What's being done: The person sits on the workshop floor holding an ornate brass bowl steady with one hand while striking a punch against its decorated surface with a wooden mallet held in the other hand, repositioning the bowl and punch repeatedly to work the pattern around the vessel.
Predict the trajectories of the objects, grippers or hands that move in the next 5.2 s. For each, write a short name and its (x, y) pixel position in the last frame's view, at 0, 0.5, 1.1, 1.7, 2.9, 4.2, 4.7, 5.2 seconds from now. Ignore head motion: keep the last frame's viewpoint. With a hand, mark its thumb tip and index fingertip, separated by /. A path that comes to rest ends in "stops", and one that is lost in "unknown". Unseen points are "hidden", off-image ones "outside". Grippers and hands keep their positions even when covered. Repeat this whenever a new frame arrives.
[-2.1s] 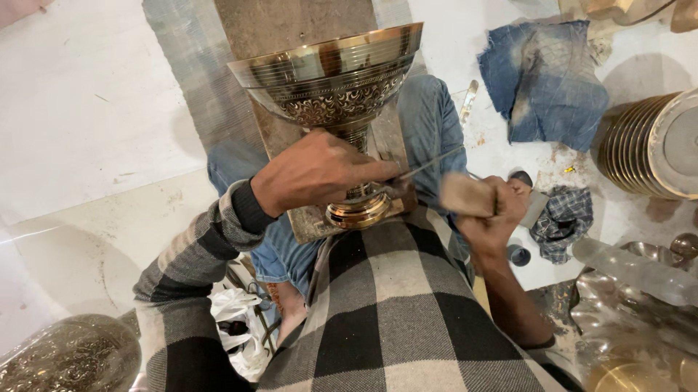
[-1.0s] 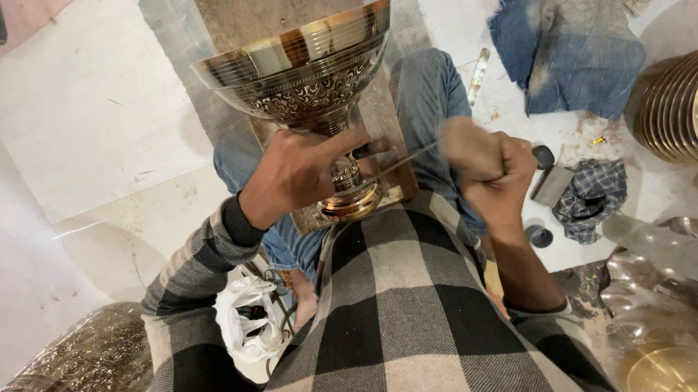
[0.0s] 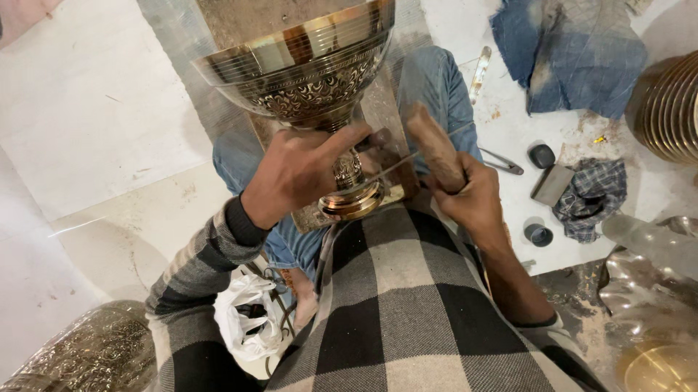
ornate brass pedestal bowl: (311, 98) (309, 97) (309, 101) (306, 103) (301, 110) (300, 114) (303, 118) (306, 117)
wooden mallet stick: (438, 152) (450, 145) (441, 155) (440, 165) (432, 166) (512, 180) (425, 162) (437, 161)
small metal punch: (369, 142) (369, 142) (373, 149) (375, 158) (380, 168) (361, 167) (358, 158) (366, 159)
left hand: (320, 156)/(361, 124) (317, 153)/(359, 122) (319, 160)/(365, 126) (325, 153)/(366, 137) (337, 173)/(375, 148) (316, 188)/(354, 148) (319, 182)/(352, 141) (328, 182)/(356, 143)
right hand: (429, 182)/(442, 172) (456, 158)/(472, 168) (451, 178)/(458, 169) (451, 186)/(462, 178) (429, 180)/(441, 176) (444, 173)/(453, 174) (434, 178)/(444, 167) (448, 189)/(454, 176)

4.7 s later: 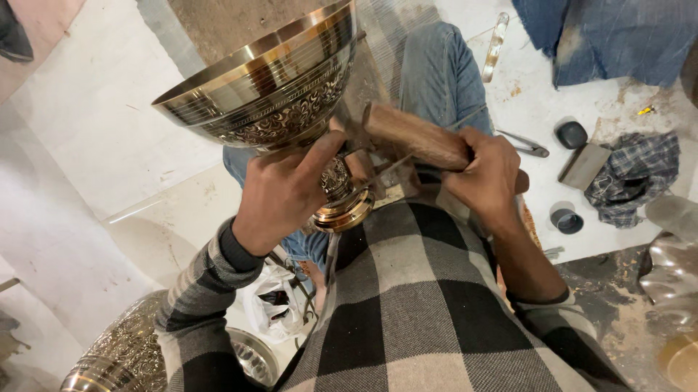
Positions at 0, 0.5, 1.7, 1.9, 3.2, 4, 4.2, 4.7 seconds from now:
ornate brass pedestal bowl: (284, 111) (285, 111) (290, 111) (290, 111) (286, 114) (328, 103) (329, 101) (333, 85)
wooden mallet stick: (428, 142) (438, 141) (439, 171) (437, 169) (516, 150) (524, 161) (488, 53) (334, 118)
small metal punch: (347, 148) (353, 149) (369, 163) (372, 166) (357, 151) (272, 158) (298, 142) (327, 153)
left hand: (311, 175)/(336, 131) (318, 175)/(339, 135) (318, 178)/(353, 142) (325, 178)/(356, 145) (320, 171)/(354, 129) (302, 162)/(277, 145) (317, 147)/(294, 130) (327, 147)/(319, 138)
right hand: (438, 158)/(449, 145) (453, 171)/(458, 157) (445, 180)/(461, 185) (444, 178)/(464, 157) (446, 162)/(452, 150) (394, 168)/(405, 157) (428, 153)/(444, 143) (459, 163)/(436, 106)

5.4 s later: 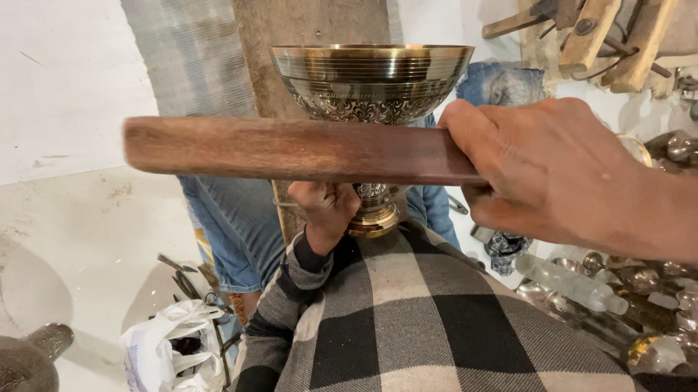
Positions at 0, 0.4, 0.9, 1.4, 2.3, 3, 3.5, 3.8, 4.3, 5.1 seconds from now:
wooden mallet stick: (316, 150) (331, 150) (330, 146) (335, 152) (333, 139) (327, 143) (323, 139) (335, 143) (346, 141) (357, 55)
small metal punch: hidden hidden hidden hidden (350, 171) (355, 184) (354, 183) (354, 182) (356, 173) (350, 148)
left hand: (338, 169)/(342, 158) (338, 171)/(344, 166) (342, 169)/(350, 165) (344, 177)/(351, 174) (350, 169)/(346, 156) (342, 172)/(342, 157) (344, 174)/(343, 158) (343, 172)/(345, 162) (339, 170)/(344, 162) (337, 163)/(341, 136)
right hand: (489, 188)/(472, 136) (495, 184)/(488, 141) (506, 173)/(493, 133) (492, 177)/(479, 132) (501, 168)/(490, 123) (494, 169)/(488, 135) (493, 170)/(487, 135) (486, 174)/(478, 141) (489, 168)/(477, 132) (471, 157)/(475, 120)

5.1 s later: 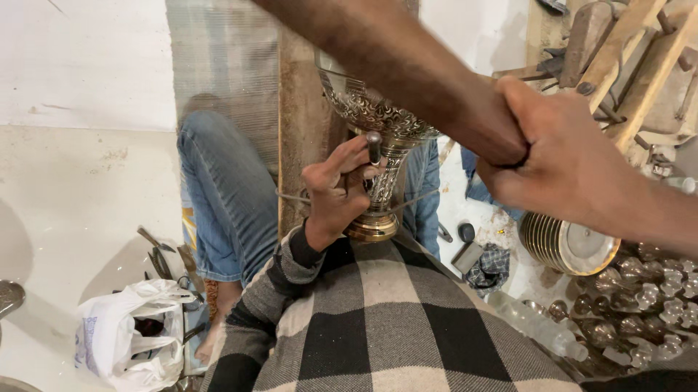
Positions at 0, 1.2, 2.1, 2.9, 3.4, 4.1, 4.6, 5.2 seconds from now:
ornate brass pedestal bowl: (387, 122) (392, 110) (395, 116) (399, 113) (399, 114) (398, 117) (397, 117) (388, 115)
wooden mallet stick: (404, 65) (389, 113) (363, 101) (370, 107) (374, 117) (386, 106) (385, 110) (428, 63)
small metal punch: (374, 149) (371, 146) (374, 153) (378, 157) (376, 160) (383, 155) (383, 152) (332, 128)
left hand: (358, 161)/(369, 136) (356, 147)/(365, 121) (363, 155)/(370, 147) (364, 159)/(374, 149) (366, 158)/(374, 155) (364, 162)/(380, 147) (360, 158)/(378, 140) (346, 144)/(339, 118)
right hand: (487, 174)/(496, 142) (506, 157)/(507, 128) (480, 176)/(494, 148) (488, 173)/(492, 148) (491, 180)/(499, 152) (490, 183)/(494, 153) (491, 168)/(497, 143) (470, 144)/(482, 101)

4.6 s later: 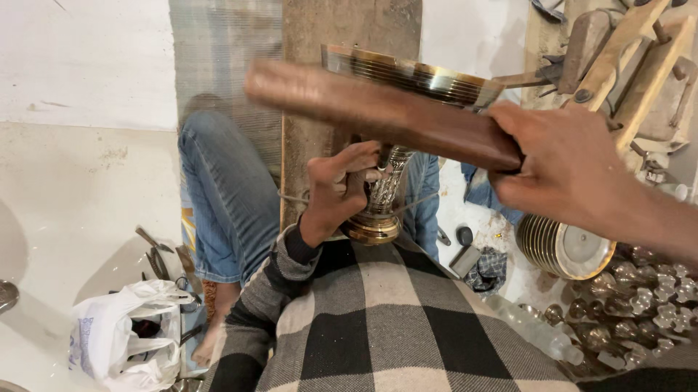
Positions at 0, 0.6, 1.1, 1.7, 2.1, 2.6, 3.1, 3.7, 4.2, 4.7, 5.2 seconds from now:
ornate brass pedestal bowl: (398, 122) (390, 120) (386, 119) (385, 127) (380, 122) (381, 124) (388, 128) (389, 126) (387, 128) (387, 130) (386, 124)
wooden mallet stick: (387, 115) (430, 70) (556, 81) (397, 120) (408, 102) (427, 89) (395, 118) (393, 135) (408, 119) (415, 125) (419, 96)
small metal punch: (384, 157) (334, 132) (378, 148) (379, 157) (381, 156) (383, 158) (384, 164) (383, 167) (387, 160) (393, 159) (395, 156)
left hand: (361, 162)/(379, 145) (347, 148)/(341, 122) (369, 159)/(377, 135) (358, 159)/(375, 139) (360, 162)/(375, 140) (354, 168)/(380, 145) (359, 166)/(384, 147) (362, 165)/(383, 148) (356, 165)/(383, 147) (363, 159)/(390, 143) (364, 167)/(389, 142)
right hand: (491, 174)/(497, 150) (470, 150)/(483, 109) (465, 120)/(478, 114) (488, 183)/(497, 158) (427, 191)/(444, 168) (459, 185)/(472, 147) (486, 206)/(491, 176) (479, 198)/(491, 172) (486, 202)/(496, 172) (492, 202)/(496, 172) (477, 192)/(488, 163)

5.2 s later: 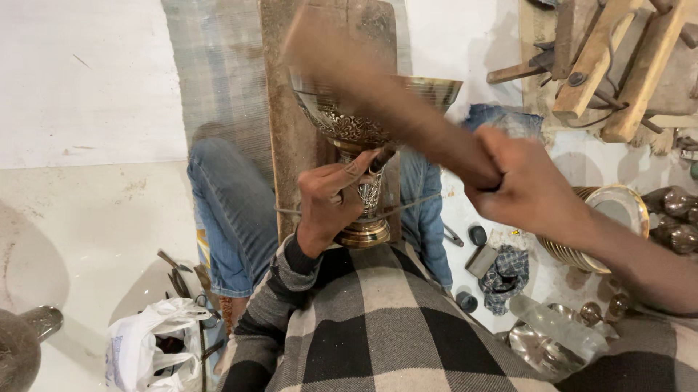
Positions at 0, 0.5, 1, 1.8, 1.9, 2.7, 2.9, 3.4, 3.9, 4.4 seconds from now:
ornate brass pedestal bowl: (369, 131) (370, 127) (374, 130) (376, 130) (376, 129) (375, 131) (374, 130) (369, 128) (365, 134) (350, 133)
wooden mallet stick: (395, 100) (451, 89) (392, 136) (412, 136) (408, 141) (410, 134) (404, 138) (529, 83) (458, 144) (338, 206)
small metal punch: (381, 160) (378, 162) (377, 167) (382, 167) (383, 170) (391, 168) (386, 168) (306, 180) (333, 196) (325, 238)
left hand: (354, 174)/(372, 147) (349, 166)/(374, 146) (347, 169)/(374, 154) (350, 172)/(377, 159) (353, 170)/(378, 160) (355, 175)/(385, 156) (352, 171)/(380, 153) (325, 192)/(313, 173) (343, 197)/(342, 179) (340, 212)/(336, 206)
right hand: (464, 187)/(471, 157) (466, 187)/(470, 161) (478, 196)/(480, 170) (486, 205)/(487, 177) (481, 205)/(484, 177) (472, 190)/(483, 168) (465, 198)/(476, 178) (441, 110)/(459, 104) (417, 207)/(433, 199) (452, 228)/(434, 193)

